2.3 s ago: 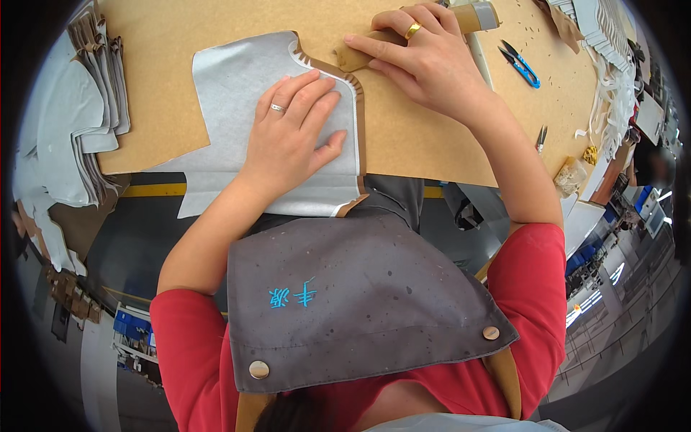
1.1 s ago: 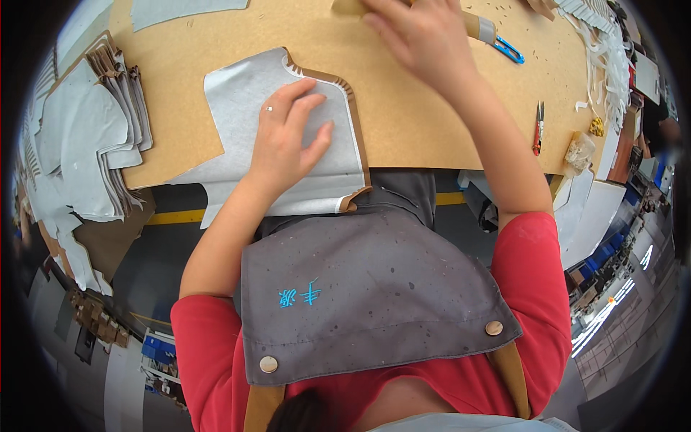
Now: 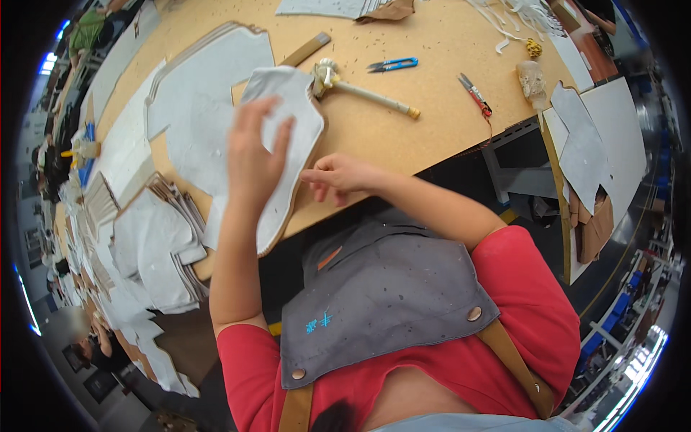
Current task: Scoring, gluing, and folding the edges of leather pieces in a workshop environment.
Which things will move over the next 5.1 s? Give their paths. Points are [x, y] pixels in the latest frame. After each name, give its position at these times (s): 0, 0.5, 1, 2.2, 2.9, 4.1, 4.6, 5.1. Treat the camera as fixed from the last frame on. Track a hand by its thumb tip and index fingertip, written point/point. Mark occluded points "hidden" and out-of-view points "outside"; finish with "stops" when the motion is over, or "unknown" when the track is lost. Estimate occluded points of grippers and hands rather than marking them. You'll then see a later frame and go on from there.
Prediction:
grey-backed leather piece with brown edge: [265, 157] [250, 167] [254, 173] stops
blue thread snips: [393, 65] [387, 54] [380, 111] [348, 142] [349, 143] [347, 148] [359, 139] [350, 151]
left hand: [285, 119]/[276, 101] [330, 135]/[352, 126] [310, 159]/[325, 148] [315, 165]/[333, 153] [317, 164]/[334, 153] stops
right hand: [307, 155]/[316, 167] [389, 60]/[392, 52] [384, 109]/[381, 104] [348, 150]/[346, 141] [348, 151]/[347, 140] [346, 155]/[348, 145] [352, 143]/[354, 135] [347, 156]/[350, 147]

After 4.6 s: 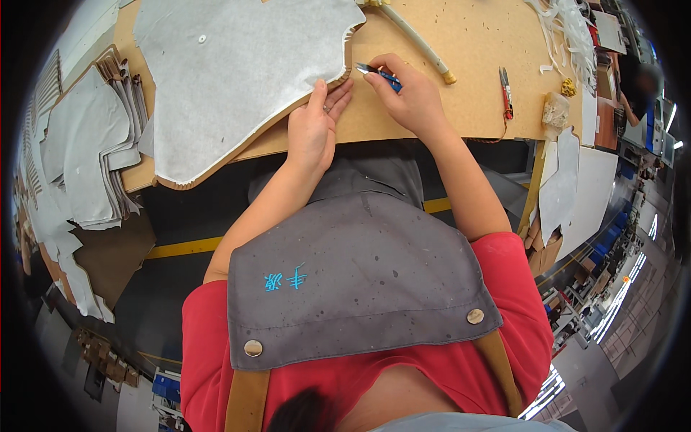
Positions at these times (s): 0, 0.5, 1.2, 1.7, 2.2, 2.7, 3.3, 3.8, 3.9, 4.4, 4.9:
grey-backed leather piece with brown edge: [235, 70] [236, 70] [236, 68] [234, 68] [235, 66] [232, 68] [264, 62] [275, 84] [274, 86] [282, 91] [285, 93]
blue thread snips: [380, 75] [365, 82] [363, 85] [370, 86] [360, 90] [391, 40] [398, 76] [365, 144] [364, 145] [364, 153] [364, 153]
left hand: [319, 79]/[338, 77] [320, 79]/[339, 78] [323, 77]/[343, 80] [323, 80]/[344, 78] [327, 79]/[347, 79] [236, 116]/[259, 95] [275, 119]/[296, 116] [299, 133]/[328, 138] [302, 134]/[331, 140] [317, 136]/[340, 142] [326, 135]/[350, 145]
right hand: [367, 75]/[372, 68] [356, 87]/[362, 78] [353, 89]/[362, 83] [360, 87]/[367, 81] [351, 88]/[356, 84] [360, 41]/[366, 42] [393, 85]/[392, 75] [358, 149]/[363, 136] [356, 152]/[362, 138] [356, 158]/[362, 147] [358, 155]/[365, 150]

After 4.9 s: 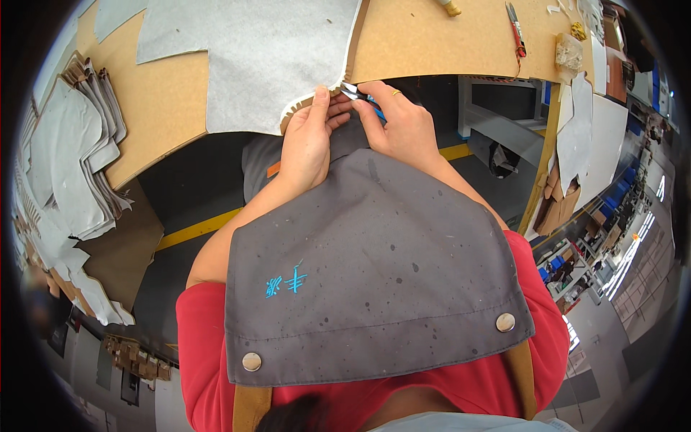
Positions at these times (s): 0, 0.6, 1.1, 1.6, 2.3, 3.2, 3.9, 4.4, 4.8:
blue thread snips: [364, 98] [371, 93] [377, 92] [364, 92] [363, 97] [381, 85] [373, 86] [370, 88] [375, 92]
right hand: [357, 102]/[365, 95] [366, 98]/[373, 93] [371, 95]/[378, 87] [363, 98]/[367, 90] [360, 102]/[366, 94] [374, 92]/[380, 81] [365, 95]/[370, 82] [366, 96]/[370, 82] [370, 96]/[376, 88]

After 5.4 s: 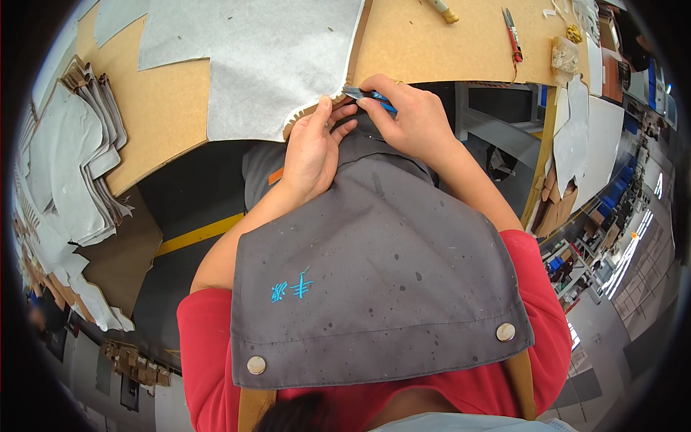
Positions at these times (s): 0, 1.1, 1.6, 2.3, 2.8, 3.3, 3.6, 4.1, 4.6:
grey-backed leather piece with brown edge: [266, 50] [262, 49] [262, 49] [265, 41] [272, 6] [250, 35] [239, 43] [266, 67] [272, 62]
cloth-wrapped hammer: [439, 6] [439, 6] [439, 6] [439, 6] [439, 6] outside outside [453, 26] [442, 18]
blue thread snips: [370, 97] [370, 94] [382, 83] [423, 34] outside stops
left hand: [323, 95]/[346, 94] [319, 99]/[339, 97] [321, 102]/[338, 97] [322, 100]/[339, 97] [337, 90]/[363, 80] [364, 118]/[392, 96] [288, 27]/outside [351, 46]/[353, 13] [367, 56]/[373, 26]
right hand: [364, 103]/[370, 93] [362, 100]/[367, 90] [375, 88]/[377, 77] [404, 34]/[410, 24] outside outside outside [441, 44]/[439, 24] [429, 45]/[429, 16]

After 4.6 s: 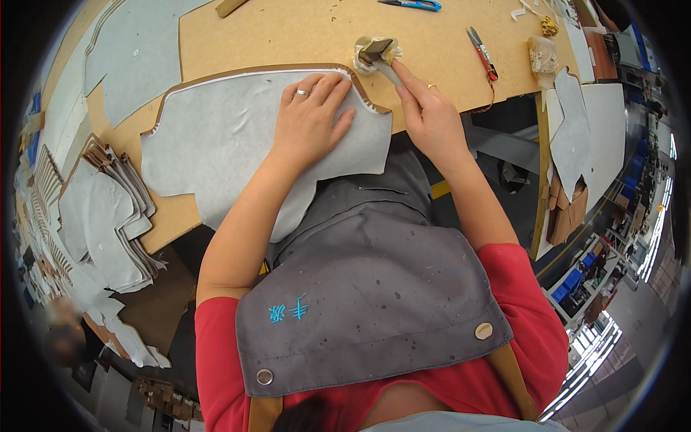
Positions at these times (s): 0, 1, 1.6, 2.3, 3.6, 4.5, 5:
grey-backed leather piece with brown edge: [261, 140] [261, 136] [261, 133] [261, 132] [262, 137] [267, 172] [267, 174]
cloth-wrapped hammer: [391, 73] [382, 64] [380, 76] [378, 50] [417, 29] [264, 81] [269, 81]
left hand: [348, 112]/[347, 82] [349, 112]/[346, 83] [347, 114]/[343, 83] [346, 116]/[343, 85] [275, 86]/[265, 70] [307, 130]/[284, 104] [310, 131]/[285, 107]
right hand: [398, 91]/[392, 61] [395, 89]/[390, 58] [391, 105]/[387, 73] [383, 85]/[376, 53] [428, 64]/[426, 29] [318, 84]/[300, 61] [321, 93]/[300, 65]

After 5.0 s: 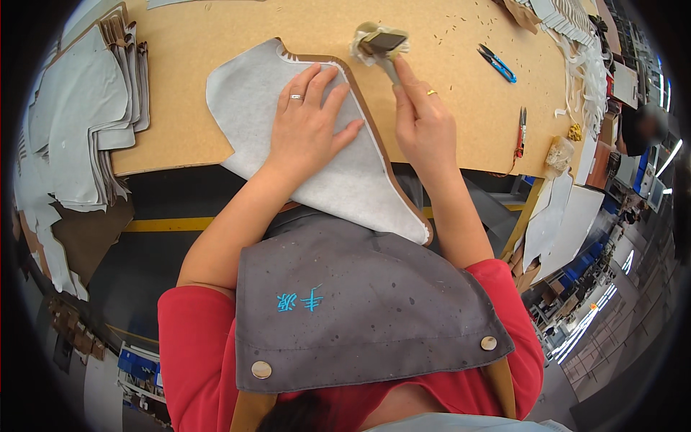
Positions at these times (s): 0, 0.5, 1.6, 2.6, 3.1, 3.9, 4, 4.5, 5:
grey-backed leather piece with brown edge: [308, 146] [308, 142] [305, 146] [303, 145] [302, 144] [302, 147] [303, 145] [303, 132] [300, 123]
cloth-wrapped hammer: [390, 65] [390, 67] [363, 59] [363, 54] [353, 74] [356, 82] [374, 71] [435, 52] [438, 59]
left hand: [354, 120]/[345, 86] [352, 116]/[342, 83] [349, 118]/[337, 78] [349, 123]/[333, 82] [347, 120]/[331, 80] [343, 119]/[328, 78] [343, 118]/[328, 79] [246, 62]/[218, 41] [228, 58]/[224, 61]
right hand: [391, 94]/[390, 58] [398, 96]/[399, 59] [374, 83]/[370, 49] [370, 84]/[365, 46] [369, 99]/[362, 61] [376, 103]/[373, 63] [382, 102]/[382, 61] [434, 68]/[443, 40] [367, 111]/[368, 82]

